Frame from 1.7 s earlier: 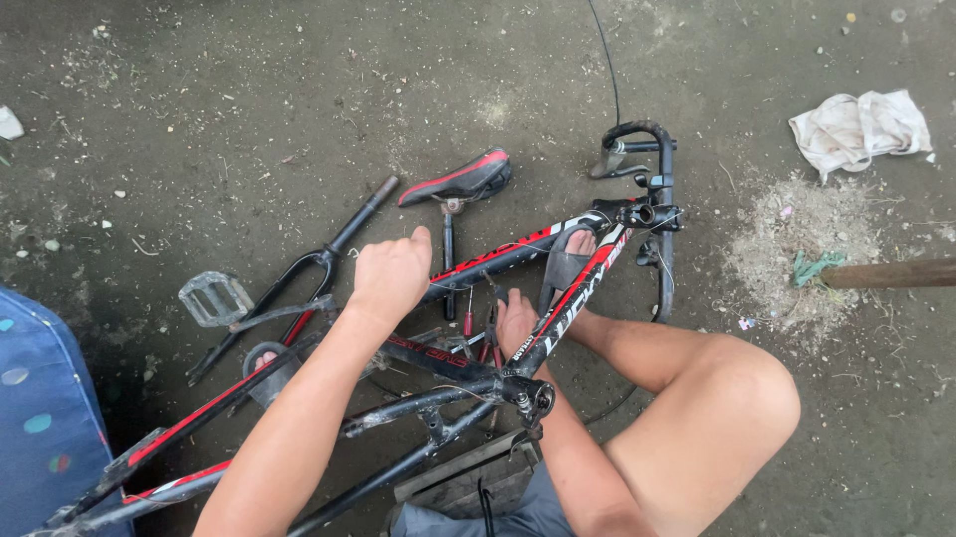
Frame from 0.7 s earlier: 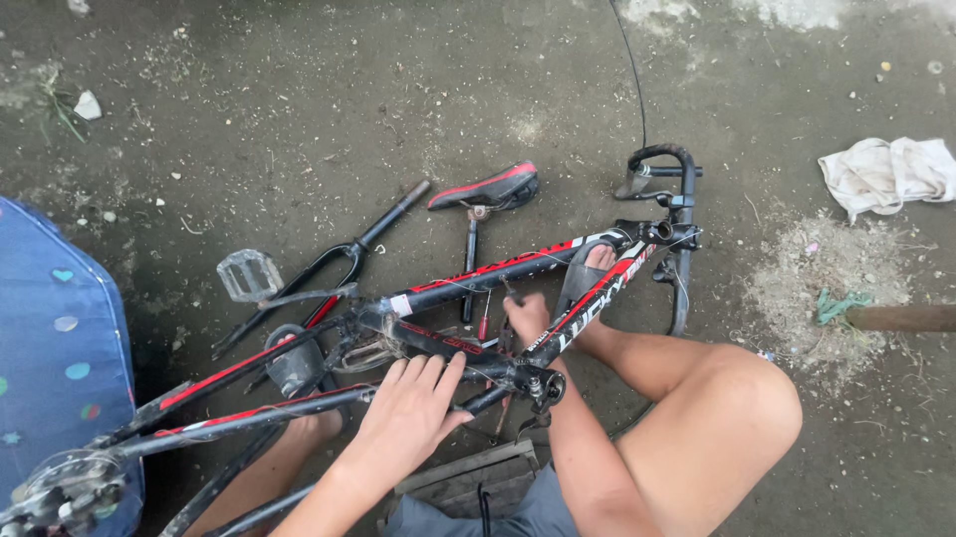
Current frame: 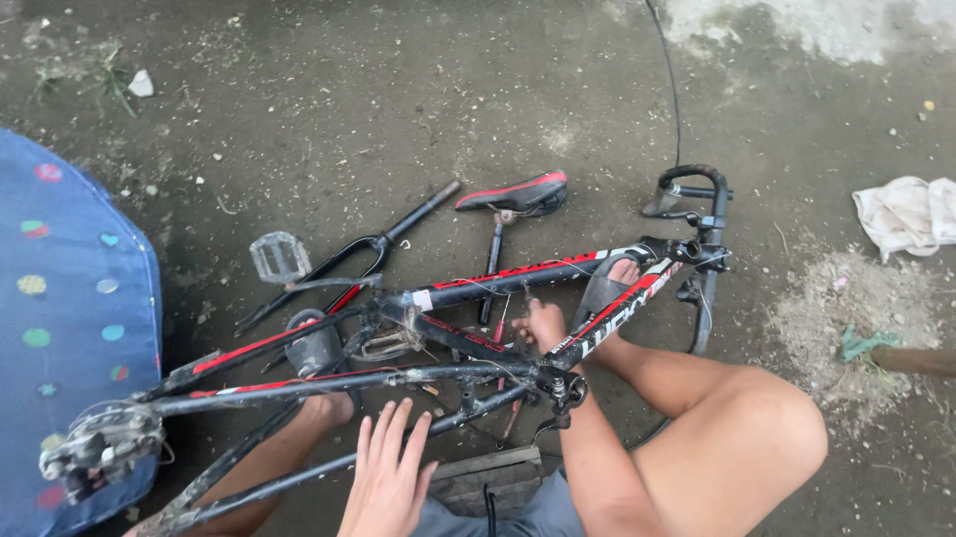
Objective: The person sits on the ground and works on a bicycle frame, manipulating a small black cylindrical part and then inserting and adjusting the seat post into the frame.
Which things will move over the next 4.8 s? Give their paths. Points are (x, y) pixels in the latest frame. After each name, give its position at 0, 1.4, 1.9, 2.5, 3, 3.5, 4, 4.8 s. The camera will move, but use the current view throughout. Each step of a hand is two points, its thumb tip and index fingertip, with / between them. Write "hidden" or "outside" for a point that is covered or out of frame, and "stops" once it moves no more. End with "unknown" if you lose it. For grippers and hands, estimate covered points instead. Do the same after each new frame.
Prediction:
black and red bicycle frame: (466, 343) (406, 348) (398, 358) (400, 356) (411, 317) (413, 295) (459, 306) (461, 261)
small black cylindrical-handled tool: (532, 304) (480, 410) (501, 357) (485, 309) (490, 288) (507, 304) (531, 320) (481, 325)
left hand: (432, 466)/(424, 413) (371, 420)/(346, 405) (356, 406)/(313, 407) (344, 389)/(298, 398) (322, 322)/(298, 319) (319, 302)/(294, 295) (338, 334)/(323, 316) (433, 339)/(433, 323)
right hand: (535, 302)/(528, 314) (473, 428)/(476, 419) (488, 351)/(487, 357) (465, 299)/(470, 313) (474, 289)/(478, 292) (491, 310)/(489, 308) (535, 313)/(531, 308) (497, 322)/(494, 311)

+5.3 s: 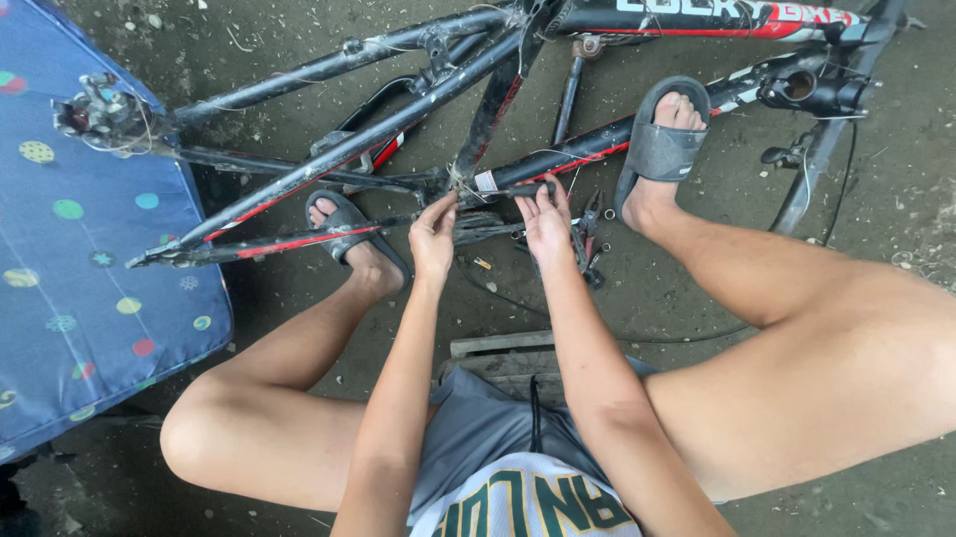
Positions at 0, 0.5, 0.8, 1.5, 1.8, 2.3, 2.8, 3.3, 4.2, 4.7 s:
small black cylindrical-handled tool: (526, 189) (527, 177) (528, 183) (528, 187) (530, 179) (515, 146) (508, 149) (508, 151) (496, 144) (497, 142)
right hand: (545, 188)/(547, 174) (546, 176)/(549, 161) (543, 179)/(545, 166) (540, 185)/(542, 172) (545, 171)/(548, 163) (516, 145)/(524, 117) (508, 151)/(513, 125) (508, 152)/(511, 123) (498, 148)/(500, 121) (501, 147)/(502, 118)

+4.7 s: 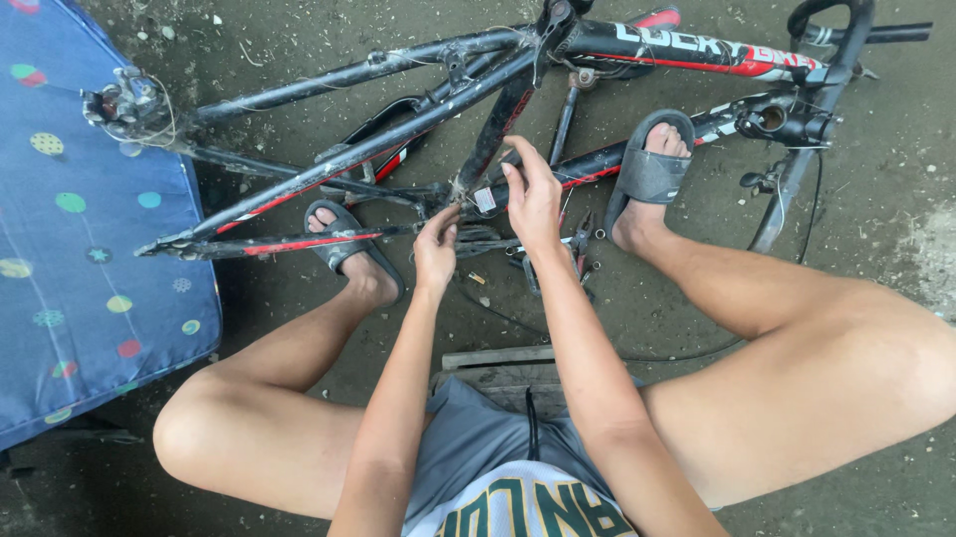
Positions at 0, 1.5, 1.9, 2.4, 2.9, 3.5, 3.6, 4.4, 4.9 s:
black and red bicycle frame: (497, 127) (504, 104) stops
small black cylindrical-handled tool: (506, 161) (500, 153) (510, 155) (484, 156) (480, 153) (484, 153) (484, 155) (488, 148) (491, 151)
left hand: (453, 229)/(455, 207) (501, 171)/(496, 151) (501, 175)/(499, 152) (487, 173)/(488, 144) (495, 174)/(480, 147) (496, 172)/(489, 147) (496, 171)/(488, 149) (496, 165)/(478, 149) (492, 176)/(490, 146)
right hand: (510, 165)/(511, 139) (404, 311)/(386, 291) outside (482, 163)/(481, 144) (487, 156)/(480, 134) (487, 158)/(480, 140) (487, 159)/(480, 139) (488, 151)/(488, 132) (497, 155)/(491, 133)

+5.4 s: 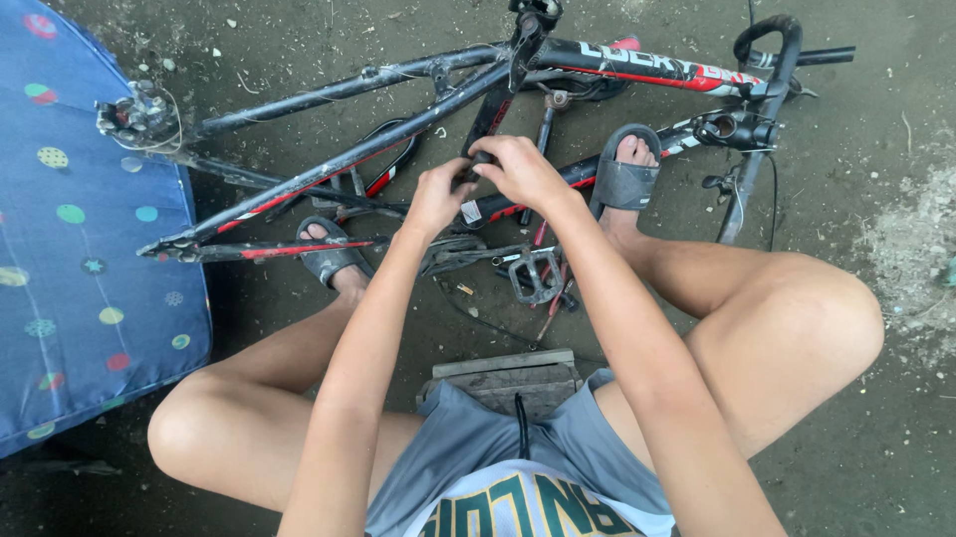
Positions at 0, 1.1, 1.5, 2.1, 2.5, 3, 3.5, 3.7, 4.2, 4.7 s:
black and red bicycle frame: (490, 116) (490, 116) (490, 116) (490, 116) (480, 111) (465, 106) (456, 112) (456, 113) (456, 155) (449, 150)
black and red saddle with seat post: (577, 85) (577, 85) (577, 85) (577, 85) (577, 85) (577, 85) (568, 7) (549, 54) (546, 176) outside
small black cylindrical-handled tool: (474, 166) (478, 164) (473, 169) (474, 181) (402, 147) (394, 153) (383, 148) (372, 137) (334, 148) (363, 175)
left hand: (474, 188)/(472, 163) (477, 187)/(474, 168) (479, 182)/(467, 168) (482, 194)/(467, 175) (398, 175)/(381, 151) (392, 187)/(375, 166) (382, 183)/(364, 160) (378, 173)/(359, 153) (363, 154)/(339, 163) (388, 182)/(364, 157)
right hand: (476, 171)/(473, 150) (480, 171)/(483, 150) (472, 164)/(485, 153) (539, 143)/(530, 148) (534, 153)/(542, 153) (525, 126)/(542, 124) (524, 58)/(524, 65) (519, 121)/(524, 130) (502, 248)/(513, 259) (749, 55)/(693, 39)

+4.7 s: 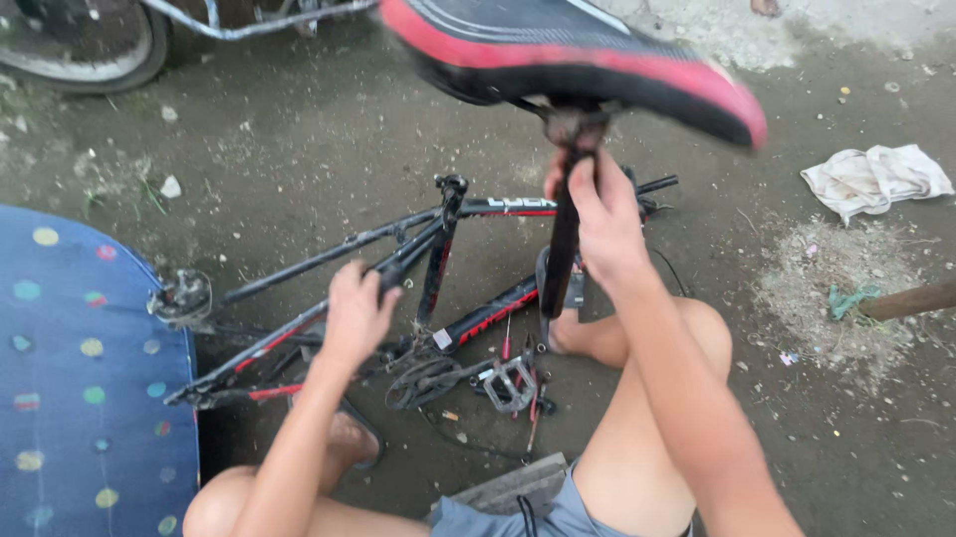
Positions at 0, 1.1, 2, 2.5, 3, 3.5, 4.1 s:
black and red bicycle frame: (438, 265) (467, 271) stops
black and red saddle with seat post: (575, 72) (447, 3) outside outside outside outside outside
small black cylindrical-handled tool: (388, 279) (475, 411) stops
left hand: (397, 296)/(378, 282) outside outside outside outside outside outside
right hand: (579, 162)/(557, 163) (505, 35)/(491, 28) (500, 51)/(480, 37) (482, 73)/(478, 43) (583, 39)/(576, 26) (576, 9)/(553, 3) (569, 13)/(548, 25)

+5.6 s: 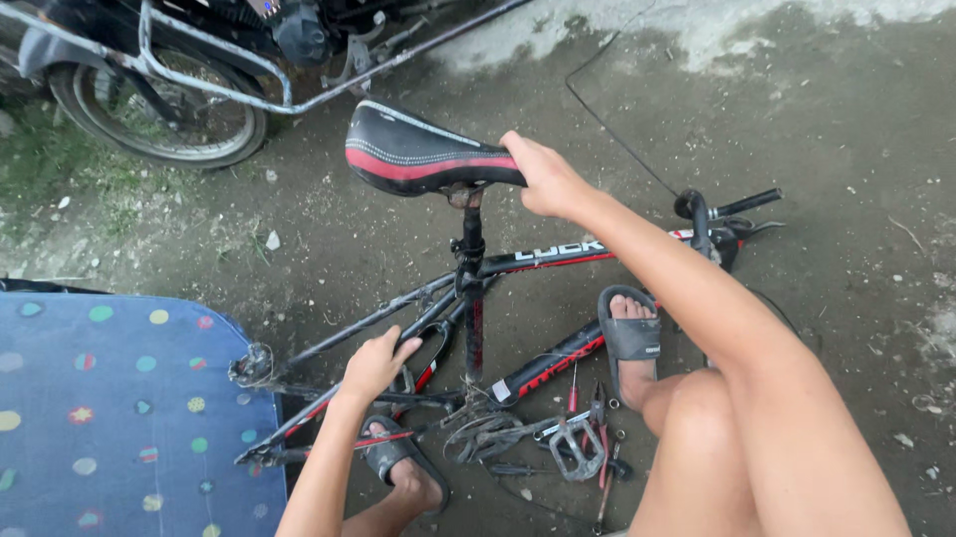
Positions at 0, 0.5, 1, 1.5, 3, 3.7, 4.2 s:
black and red saddle with seat post: (435, 158) (435, 175) (447, 187) (438, 183) (451, 70) (435, 92) (440, 186)
right hand: (528, 192)/(506, 158) (519, 206)/(505, 171) (527, 202)/(521, 177) (528, 202)/(518, 182) (515, 97)/(509, 67) (520, 116)/(504, 89) (518, 202)/(497, 172)

